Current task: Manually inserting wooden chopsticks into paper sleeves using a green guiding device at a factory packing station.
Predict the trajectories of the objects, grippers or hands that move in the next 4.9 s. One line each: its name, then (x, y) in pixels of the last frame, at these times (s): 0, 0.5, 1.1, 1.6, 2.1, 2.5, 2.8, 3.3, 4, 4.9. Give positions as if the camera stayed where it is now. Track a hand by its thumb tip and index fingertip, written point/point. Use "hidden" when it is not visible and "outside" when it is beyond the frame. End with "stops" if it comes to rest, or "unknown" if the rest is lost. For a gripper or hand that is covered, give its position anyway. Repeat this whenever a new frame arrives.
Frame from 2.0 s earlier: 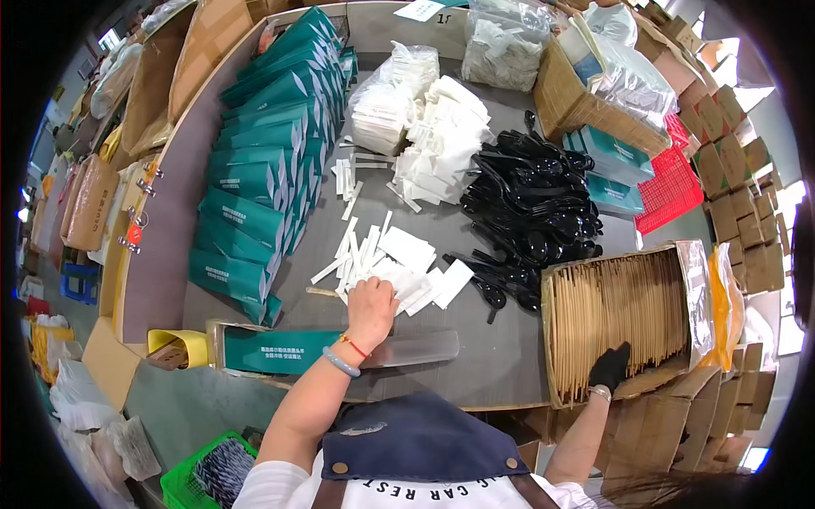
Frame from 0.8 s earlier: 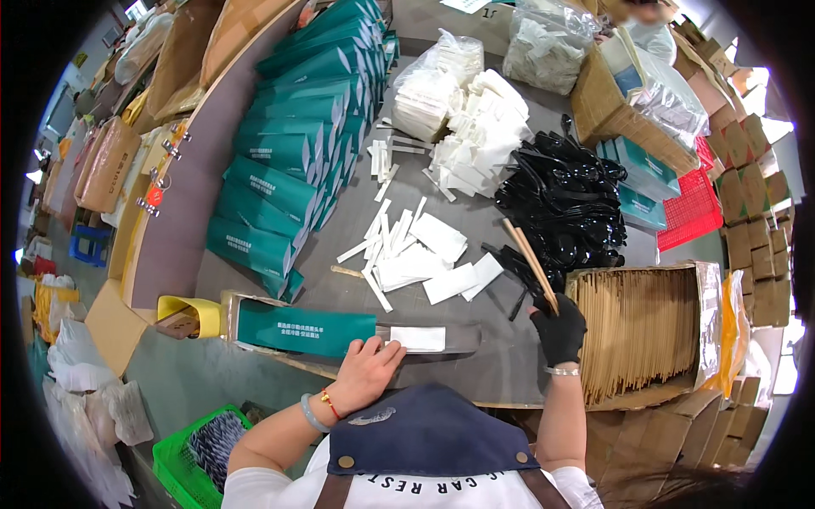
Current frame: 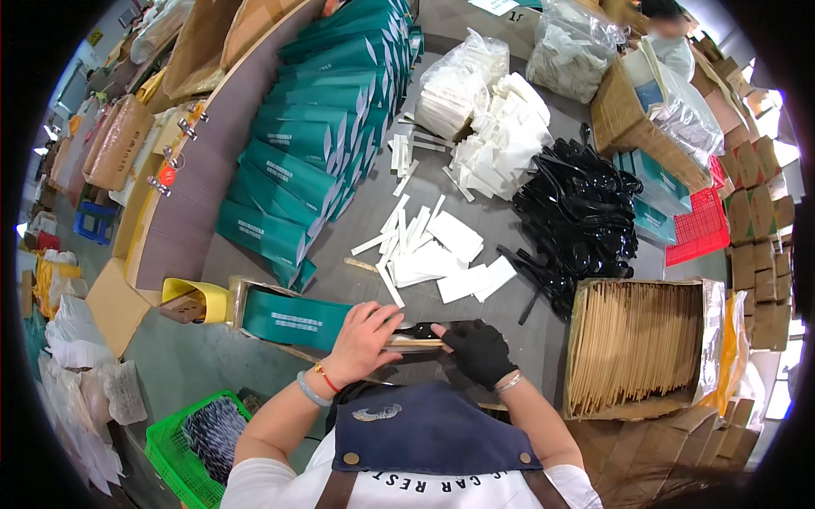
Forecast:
green paper sleeve: (312, 322) (333, 325) (318, 313) (262, 227) stops
green paper sleeve: hidden hidden hidden (311, 318) (313, 320) (313, 320) (313, 320) (313, 320) (313, 321) (339, 324)
pair of wooden chopsticks: hidden hidden hidden hidden hidden hidden hidden (518, 247) (425, 327) hidden
white napkin and toothpick packet: hidden hidden hidden hidden hidden (463, 284) (461, 281) (442, 330) (416, 343) hidden
black plastic spoon: hidden hidden hidden hidden hidden hidden hidden (520, 265) (426, 333) hidden
left hand: (391, 359)/(396, 317) (396, 358)/(403, 320) (384, 343)/(403, 327) (389, 335)/(361, 291) (378, 267)/(368, 247) (417, 276)/(413, 273) (445, 295)/(439, 282) (419, 337)/(422, 321) (385, 366)/(395, 338) (405, 352)/(418, 317)
right hand: (452, 350)/(439, 331) (425, 353)/(416, 337) (442, 356)/(452, 321) (458, 361)/(472, 326) (450, 336)/(467, 303) (615, 366)/(621, 367) (622, 370)/(623, 375) (532, 271)/(538, 261) (454, 343)/(452, 326) (438, 345)/(451, 333)

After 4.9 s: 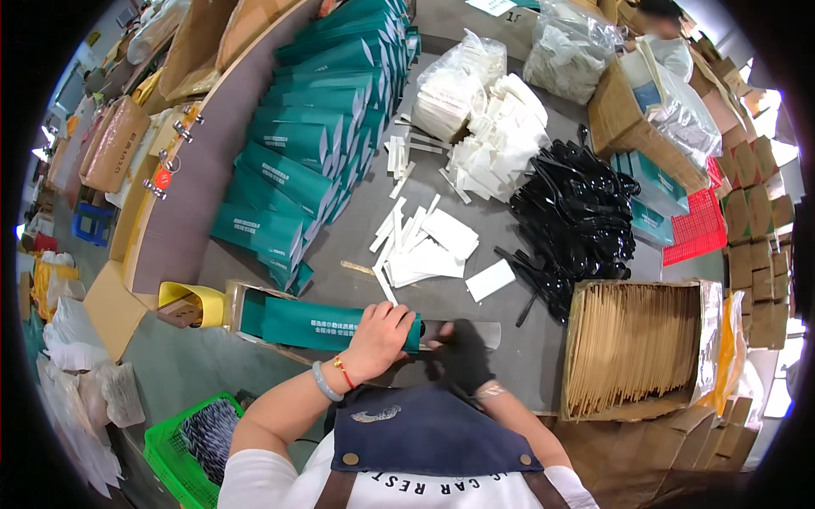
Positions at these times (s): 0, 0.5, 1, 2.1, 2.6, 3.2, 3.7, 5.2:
clear plastic guide scoop: (465, 335) (454, 316) (438, 343) (432, 338) (432, 338) (432, 338) (432, 338) (455, 314)
green paper sleeve: (336, 327) (282, 255) (259, 231) stops
green paper sleeve: hidden (320, 328) (312, 324) (311, 323) (311, 323) (311, 323) (311, 324) (284, 259)
pair of wooden chopsticks: hidden hidden hidden hidden hidden (505, 246) (411, 323) hidden
white napkin and toothpick packet: (490, 280) (490, 280) (490, 280) (490, 280) (488, 278) (439, 333) (432, 341) hidden
black plastic spoon: hidden hidden hidden hidden hidden (515, 264) (430, 333) hidden
left hand: (402, 354)/(414, 319) (335, 283)/(344, 268) (386, 338)/(356, 294) (387, 236)/(381, 236) (471, 291)/(465, 281) (418, 345)/(425, 332) (408, 367)/(423, 344) (339, 292)/(353, 283)
right hand: (435, 347)/(448, 335) (468, 347)/(488, 315) (457, 367)/(470, 334) (615, 367)/(623, 367) (625, 366)/(630, 362) (525, 274)/(530, 266) (450, 338)/(454, 331) (475, 345)/(495, 313)

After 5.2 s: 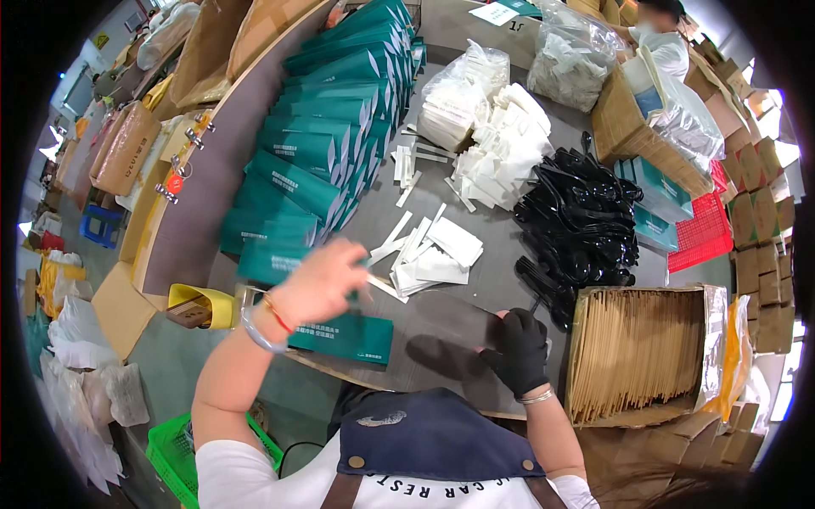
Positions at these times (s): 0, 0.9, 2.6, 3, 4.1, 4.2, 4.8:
clear plastic guide scoop: (458, 321) (429, 344) (439, 346) (439, 346) (439, 346) (489, 339) (448, 334)
green paper sleeve: (290, 265) (260, 267) stops
green paper sleeve: (329, 335) (329, 335) (329, 335) (319, 328) (343, 329) (343, 330) (268, 214)
pair of wooden chopsticks: hidden hidden (513, 282) (427, 316) hidden hidden (324, 217)
white napkin and toothpick packet: hidden hidden (448, 303) (427, 344) hidden hidden hidden
left hand: (344, 297)/(358, 288) (384, 278)/(372, 258) (427, 316)/(422, 311) (403, 354)/(408, 335) (410, 358)/(429, 325) (411, 350)/(430, 333) (386, 343)/(363, 301)
right hand: (478, 351)/(497, 319) (452, 343)/(469, 310) (533, 301)/(538, 299) (456, 331)/(458, 326) (424, 360)/(433, 342) (427, 359)/(439, 332) (464, 359)/(479, 326)

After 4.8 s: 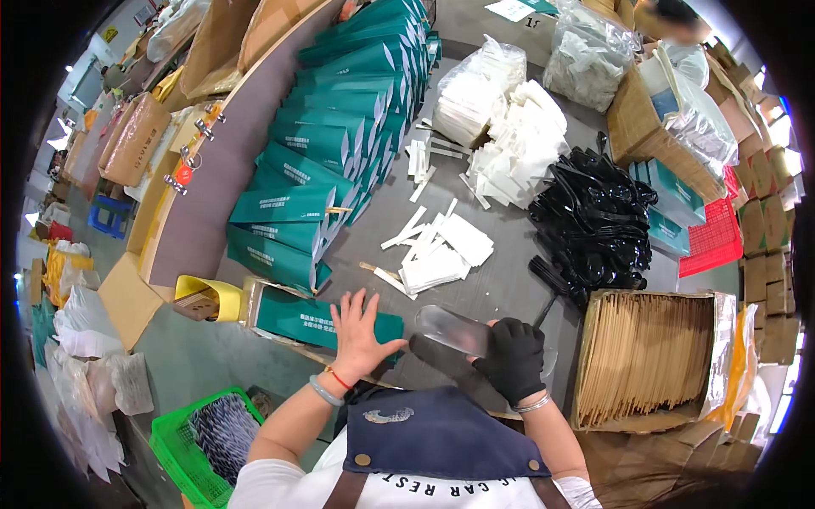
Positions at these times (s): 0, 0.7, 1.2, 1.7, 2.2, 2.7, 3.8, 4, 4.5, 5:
clear plastic guide scoop: (461, 333) (448, 344) (448, 344) (448, 344) (448, 344) (448, 344) (448, 344) (445, 342) (466, 321) (460, 327)
green paper sleeve: (323, 323) (324, 323) (324, 323) (324, 323) (324, 323) (330, 323) (350, 325) (318, 308) (256, 227) (256, 227)
pair of wooden chopsticks: hidden hidden hidden (542, 260) (519, 276) (415, 346) hidden hidden hidden hidden
white napkin and toothpick packet: hidden hidden (429, 266) (456, 325) (442, 346) (430, 353) hidden hidden hidden hidden
black plastic spoon: hidden hidden hidden hidden (526, 301) (430, 338) hidden hidden hidden hidden
left hand: (398, 340)/(376, 297) (387, 292)/(385, 286) (417, 275)/(413, 261) (431, 330)/(427, 319) (416, 349)/(420, 350) (402, 369)/(415, 352) (421, 352)/(439, 322) (378, 341)/(396, 329) (332, 214)/(329, 194) (336, 218)/(330, 212)
right hand: (475, 359)/(492, 326) (576, 341)/(588, 331) (628, 378)/(629, 382) (554, 290)/(562, 285) (544, 306)/(546, 301) (456, 350)/(454, 334) (428, 360)/(439, 337) (452, 367)/(469, 331) (478, 357)/(503, 327) (476, 357)/(500, 329)

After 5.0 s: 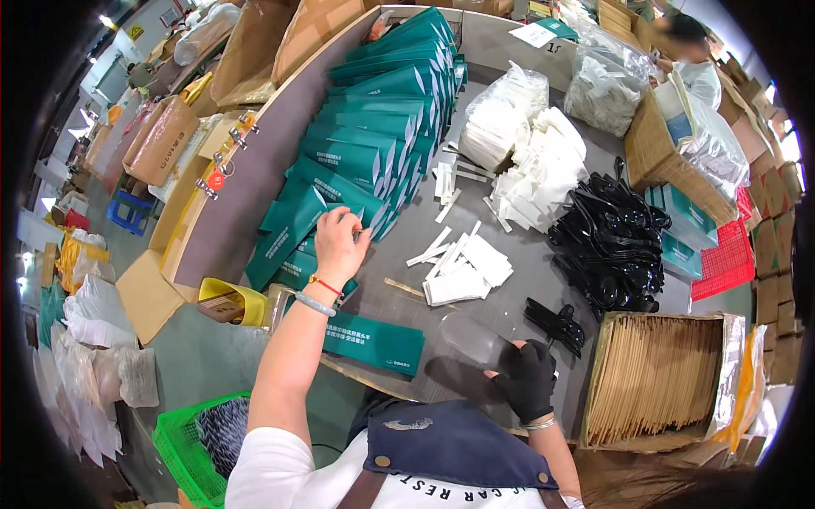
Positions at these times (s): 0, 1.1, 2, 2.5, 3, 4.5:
clear plastic guide scoop: (479, 344) (453, 357) (480, 358) stops
green paper sleeve: (312, 221) (338, 223) stops
pair of wooden chopsticks: hidden hidden hidden (594, 313) (585, 319) (587, 328)
white napkin and toothpick packet: hidden hidden (453, 291) (456, 293) (460, 333) (451, 357)
left hand: (365, 234)/(359, 227) (421, 352)/(398, 306) (440, 298)/(436, 286) (436, 307)/(435, 298) (439, 339)/(435, 326) (432, 361)/(432, 360)
right hand: (492, 374)/(517, 347) (452, 380)/(467, 349) (639, 405)/(639, 409) (581, 359)/(576, 355) (571, 368)/(568, 359) (566, 382)/(567, 355)

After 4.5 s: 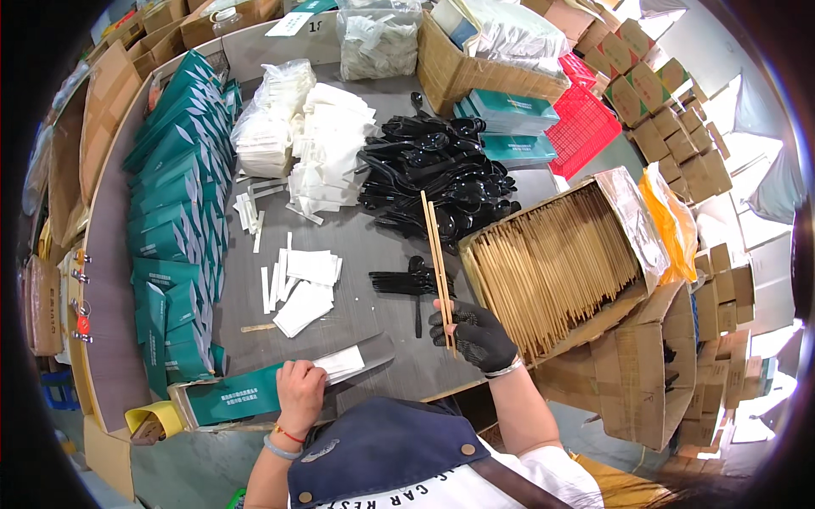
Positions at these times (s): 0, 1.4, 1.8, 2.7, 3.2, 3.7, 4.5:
green paper sleeve: (242, 394) (242, 394) (242, 394) (251, 394) (256, 389) (265, 383) (161, 341)
pair of wooden chopsticks: (439, 270) (369, 304) (346, 292) (334, 371) (344, 363) hidden hidden
black plastic spoon: hidden (413, 282) (396, 298) (353, 336) (343, 347) hidden hidden
left hand: (324, 378)/(323, 377) (325, 383)/(326, 371) (331, 397)/(330, 376) (328, 391)/(318, 355) (334, 382)/(330, 349) (327, 379)/(332, 344) (306, 375)/(265, 347)
right hand: (450, 331)/(436, 306) (415, 305)/(410, 296) (396, 304)/(389, 295) (364, 368)/(349, 361) (365, 357)/(362, 349) (341, 366)/(340, 350) (384, 366)/(382, 331)

